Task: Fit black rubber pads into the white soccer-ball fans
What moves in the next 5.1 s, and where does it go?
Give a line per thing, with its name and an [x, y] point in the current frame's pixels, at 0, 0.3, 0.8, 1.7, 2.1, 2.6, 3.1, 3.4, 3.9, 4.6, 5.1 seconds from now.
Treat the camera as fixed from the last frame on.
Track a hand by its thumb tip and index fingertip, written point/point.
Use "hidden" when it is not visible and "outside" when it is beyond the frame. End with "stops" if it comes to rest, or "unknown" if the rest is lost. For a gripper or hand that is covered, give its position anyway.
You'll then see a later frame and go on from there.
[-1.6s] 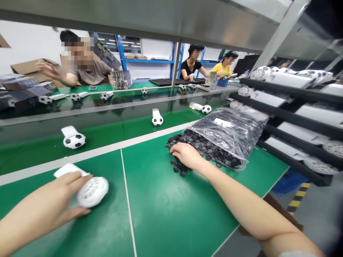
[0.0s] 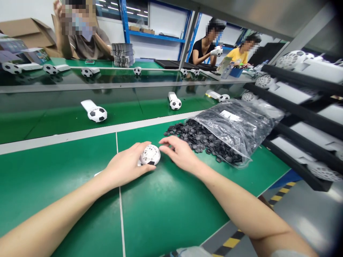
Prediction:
white soccer-ball handheld fan: [139, 158] [136, 157] [138, 152] [138, 152] [138, 153] [138, 152] [138, 153] [140, 152] [141, 150] [144, 150] [145, 149]
black rubber pad: [152, 163] [146, 163] [143, 160] [141, 162] [141, 162] [141, 162] [140, 163] [138, 163] hidden hidden hidden
black rubber pad: hidden hidden hidden hidden hidden [153, 161] [154, 162] [150, 167] [145, 167] [141, 166] hidden
left hand: [154, 166]/[151, 144] [139, 162]/[151, 144] [135, 155]/[153, 143] [158, 166]/[153, 146] [158, 169]/[153, 146] [156, 166]/[153, 148] [158, 167]/[153, 150] [154, 171]/[156, 152] [149, 170]/[154, 152] [156, 172]/[157, 151] [153, 166]/[157, 151]
right hand: [161, 149]/[160, 144] [173, 149]/[173, 148] [173, 148]/[170, 148] [158, 161]/[155, 164] [157, 164]/[151, 168] [155, 161]/[152, 148] [159, 149]/[155, 144] [170, 137]/[168, 136] [171, 145]/[171, 144] [154, 164]/[151, 164] [150, 163]/[154, 152]

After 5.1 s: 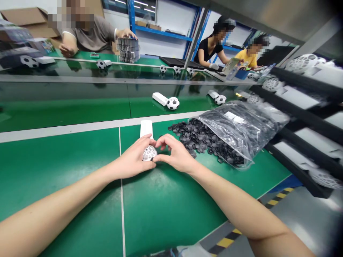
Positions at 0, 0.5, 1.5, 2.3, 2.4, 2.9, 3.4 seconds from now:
white soccer-ball handheld fan: [148, 145] [147, 143] [153, 148] [153, 147] [153, 147] [150, 143] [127, 101]
black rubber pad: [152, 158] [151, 159] [138, 160] hidden hidden hidden hidden
left hand: [155, 162]/[159, 148] [157, 163]/[154, 146] [145, 163]/[155, 149] [152, 160]/[153, 150] [152, 159]/[153, 150] [149, 152]/[148, 143] [130, 114]/[125, 102]
right hand: [152, 159]/[156, 149] [162, 145]/[157, 142] [159, 155]/[154, 156] [151, 157]/[154, 157] [151, 157]/[154, 157] [157, 147]/[159, 147] [171, 144]/[171, 135]

